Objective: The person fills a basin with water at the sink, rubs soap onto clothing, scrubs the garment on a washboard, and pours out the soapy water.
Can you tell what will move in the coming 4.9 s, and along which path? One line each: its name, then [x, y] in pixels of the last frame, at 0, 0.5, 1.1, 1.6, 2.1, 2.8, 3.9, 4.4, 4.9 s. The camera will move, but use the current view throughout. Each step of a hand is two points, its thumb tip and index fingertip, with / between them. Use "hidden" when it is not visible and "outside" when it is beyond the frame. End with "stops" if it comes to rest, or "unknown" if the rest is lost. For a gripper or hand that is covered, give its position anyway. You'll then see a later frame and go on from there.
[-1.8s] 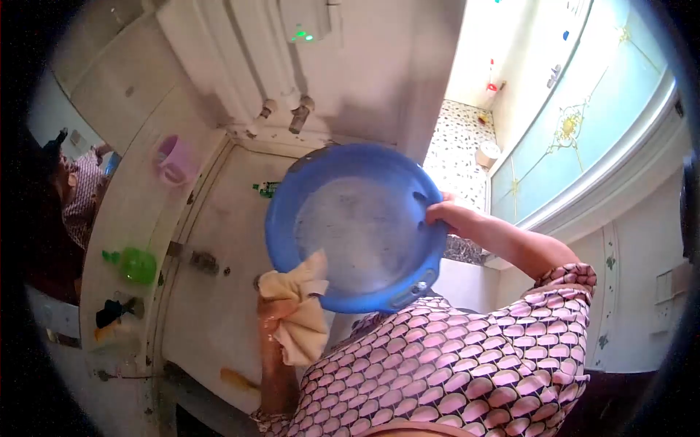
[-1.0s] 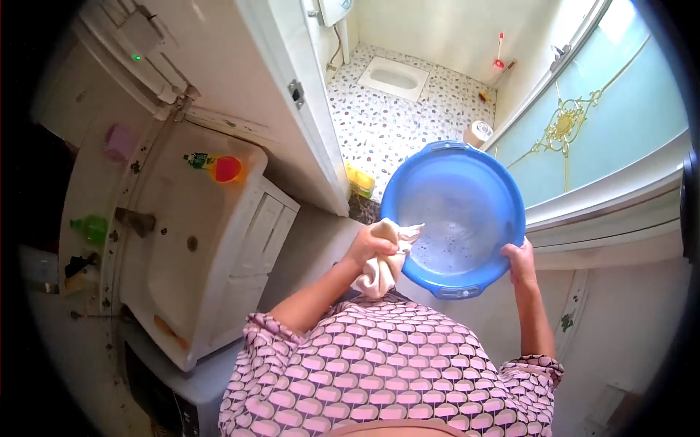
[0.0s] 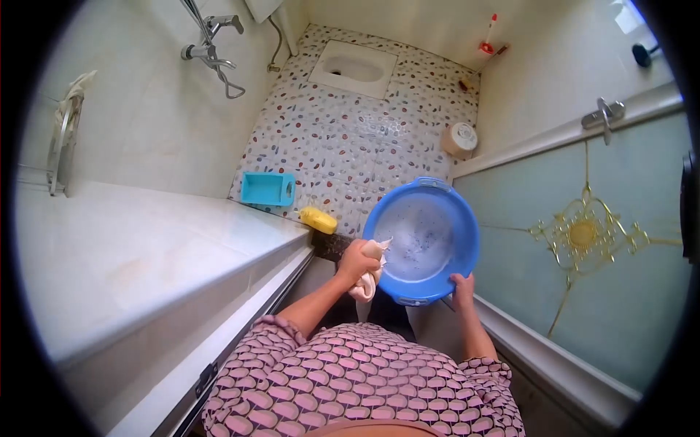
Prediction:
blue plastic basin: [421, 243] [414, 199] [408, 186] [404, 186] [402, 184] [402, 184] [402, 184] [402, 184] [396, 183]
beige garment: [370, 271] [381, 217] [380, 195] [372, 194] [327, 193] [322, 196] [335, 197] stops
turquoise washboard tub: [268, 189] [268, 189] [268, 189] [268, 189] [268, 189] [288, 176] [345, 169] stops
left hand: [378, 263]/[372, 250] [386, 211]/[382, 206] [386, 190]/[385, 186] [377, 189]/[377, 185] [320, 189]/[331, 184] [314, 196]/[325, 188] [329, 196]/[336, 188] [325, 196]/[336, 189] [325, 202]/[335, 192]
right hand: [454, 276]/[454, 268] [443, 224]/[445, 220] [428, 206]/[430, 203] [428, 201]/[433, 195] [316, 191]/[311, 186] [311, 169]/[309, 171] [363, 203]/[360, 204] [426, 205]/[426, 204] [420, 206]/[419, 204]

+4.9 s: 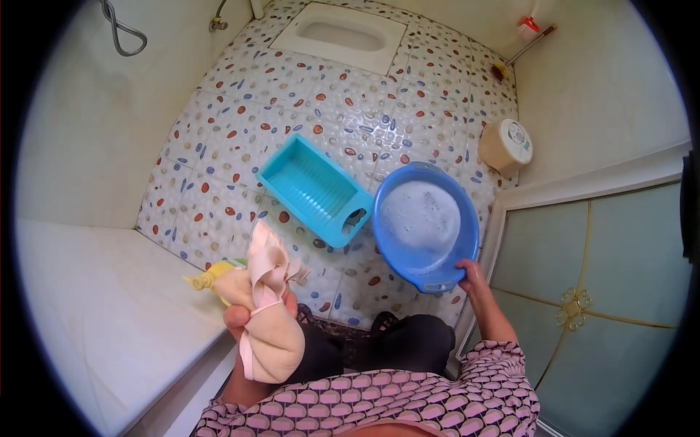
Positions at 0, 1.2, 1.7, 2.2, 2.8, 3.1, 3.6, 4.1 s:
blue plastic basin: [425, 226] [424, 231] [440, 247] [435, 243] stops
beige garment: [267, 308] [251, 313] [262, 299] [258, 308] [253, 305] [258, 307] stops
turquoise washboard tub: [315, 191] [315, 191] [315, 191] [312, 190] [305, 173] [300, 135] [335, 149] [320, 190]
left hand: [237, 314]/[271, 270] [225, 306]/[255, 272] [238, 301]/[273, 267] [229, 307]/[264, 268] [226, 309]/[262, 263] [237, 318]/[268, 271] [230, 313]/[272, 276] [235, 313]/[266, 268]
right hand: [458, 264]/[456, 259] [477, 259]/[475, 256] [471, 276]/[475, 268] [344, 192]/[354, 171] [341, 183]/[341, 179] [327, 155]/[325, 160] [366, 164]/[367, 163] [346, 213]/[353, 195]

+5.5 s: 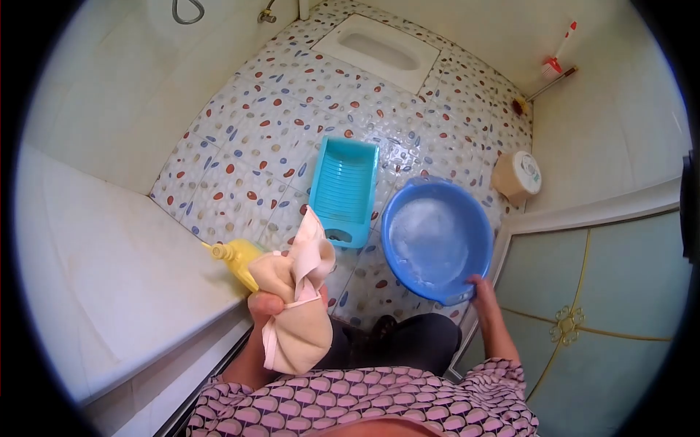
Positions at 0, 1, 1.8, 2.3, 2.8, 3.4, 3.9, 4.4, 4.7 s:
blue plastic basin: [437, 240] [404, 172] [444, 17] [533, 248] [550, 423] hidden hidden hidden hidden
beige garment: [296, 299] [288, 303] [356, 286] hidden hidden hidden hidden hidden hidden
left hand: [273, 300]/[303, 260] [262, 307]/[312, 275] [334, 271]/[378, 258] unknown
right hand: [470, 279]/[469, 277] [461, 159]/[462, 154] [459, 117]/[443, 89] [538, 305]/[537, 305] [569, 380]/[573, 378] unknown

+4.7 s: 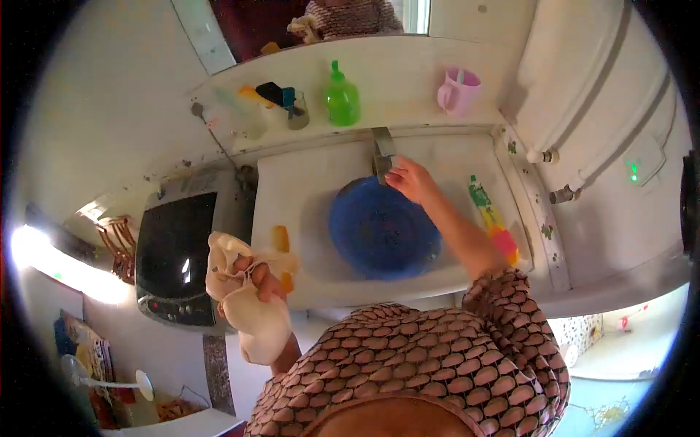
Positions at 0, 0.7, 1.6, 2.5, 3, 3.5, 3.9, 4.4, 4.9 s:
blue plastic basin: [384, 229] [384, 229] [387, 228] [506, 377] outside [572, 378] [547, 382] [530, 412] [519, 383]
beige garment: [250, 300] [251, 243] [260, 244] [394, 243] [516, 264] [565, 298] [581, 299] [565, 298] [379, 306]
left hand: [222, 278]/[227, 259] [225, 240]/[247, 208] [235, 238]/[262, 211] [375, 220]/[420, 220] [515, 244]/[528, 243] [571, 277]/[569, 274] [587, 282]/[582, 276] [577, 275]/[562, 272] [358, 287]/[399, 271]
right hand: [400, 158]/[394, 163] [390, 193]/[390, 198] [426, 237]/[438, 231] [510, 418]/[513, 412] outside [578, 391]/[575, 395] [555, 396]/[554, 398] [543, 417]/[542, 418] [538, 418]/[536, 416]

